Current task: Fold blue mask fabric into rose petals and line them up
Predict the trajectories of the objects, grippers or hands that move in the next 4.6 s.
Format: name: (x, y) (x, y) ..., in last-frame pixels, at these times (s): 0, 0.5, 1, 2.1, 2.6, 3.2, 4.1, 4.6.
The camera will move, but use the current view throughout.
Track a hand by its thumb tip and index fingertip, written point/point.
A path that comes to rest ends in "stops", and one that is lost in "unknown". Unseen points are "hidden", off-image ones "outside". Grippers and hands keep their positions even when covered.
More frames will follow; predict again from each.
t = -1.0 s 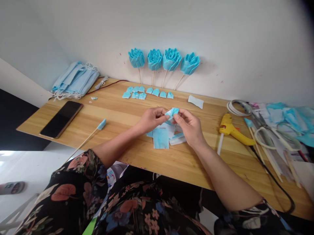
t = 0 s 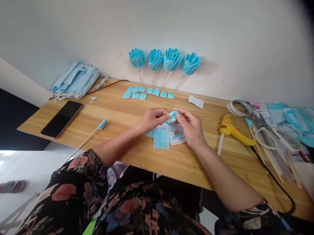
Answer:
left hand: (172, 116)/(166, 121) (172, 116)/(167, 120) (172, 118)/(166, 122) (172, 116)/(167, 121) (168, 108)/(164, 116) (165, 107)/(157, 122) (175, 119)/(169, 122) (174, 119)/(168, 121)

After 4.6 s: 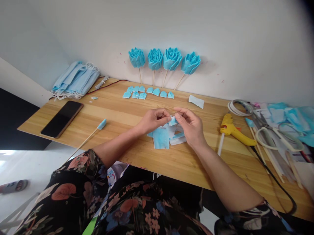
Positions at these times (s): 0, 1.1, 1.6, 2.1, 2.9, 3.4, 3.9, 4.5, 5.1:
folded blue mask fabric petal: (173, 121) (171, 122) (173, 121) (171, 121) (173, 116) (175, 115) (172, 112) (169, 111) (166, 109)
left hand: (174, 119)/(168, 121) (172, 120)/(167, 122) (171, 120)/(167, 122) (173, 119)/(167, 122) (173, 115)/(167, 118) (174, 119)/(167, 121) (172, 115)/(165, 117) (169, 114)/(163, 116) (167, 113)/(160, 113)
right hand: (175, 115)/(173, 110) (174, 116)/(171, 110) (176, 114)/(172, 109) (174, 117)/(173, 110) (172, 117)/(172, 106) (173, 117)/(172, 106) (170, 117)/(171, 104) (180, 113)/(178, 100) (185, 110)/(182, 116)

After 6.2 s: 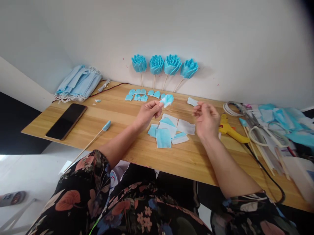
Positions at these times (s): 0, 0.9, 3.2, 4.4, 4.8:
folded blue mask fabric petal: (167, 101) (204, 102) (226, 97) (218, 99) (214, 100)
left hand: (166, 103)/(161, 110) (133, 69)/(136, 81) (100, 197)/(108, 187) (93, 104)/(96, 104) (93, 101)/(92, 103)
right hand: (205, 102)/(200, 104) (208, 99)/(204, 107) (228, 99)/(224, 103) (217, 102)/(217, 104) (215, 103)/(214, 105)

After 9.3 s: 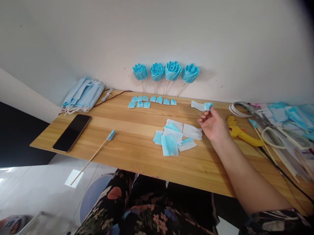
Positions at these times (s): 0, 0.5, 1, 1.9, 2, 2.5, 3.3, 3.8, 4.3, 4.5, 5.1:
folded blue mask fabric petal: (209, 106) (192, 113) (188, 117) (181, 111) (180, 111) (181, 116) (184, 123) (182, 118) stops
right hand: (212, 103)/(209, 111) (193, 113)/(194, 116) (193, 116)/(190, 123) (197, 104)/(189, 107) (200, 104)/(193, 103) (198, 109)/(189, 114) (183, 120)/(182, 123) (187, 117)/(184, 122) (183, 120)/(182, 123) stops

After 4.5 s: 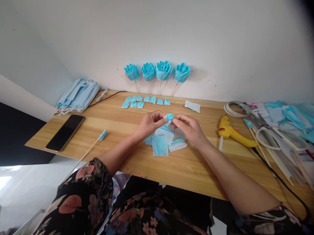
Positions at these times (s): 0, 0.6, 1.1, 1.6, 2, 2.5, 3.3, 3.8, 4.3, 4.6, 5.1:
folded blue mask fabric petal: (169, 118) (169, 119) (169, 118) (169, 119) (172, 116) (169, 116) (175, 121) (175, 121) (174, 123) (173, 124) (175, 122)
left hand: (170, 120)/(164, 121) (171, 119)/(165, 122) (164, 110)/(164, 124) (167, 115)/(162, 122) (162, 109)/(165, 115) (168, 117)/(164, 122) (172, 122)/(168, 125) (173, 123)/(173, 124) (174, 126)/(168, 126) (173, 127)/(167, 128) (171, 122)/(165, 123)
right hand: (172, 120)/(171, 124) (173, 119)/(171, 122) (175, 121)/(172, 119) (175, 120)/(173, 111) (174, 118)/(174, 118) (176, 116)/(175, 114) (172, 119)/(173, 109) (172, 121)/(171, 110) (171, 122)/(169, 112) (170, 124)/(167, 113) (171, 123)/(174, 104)

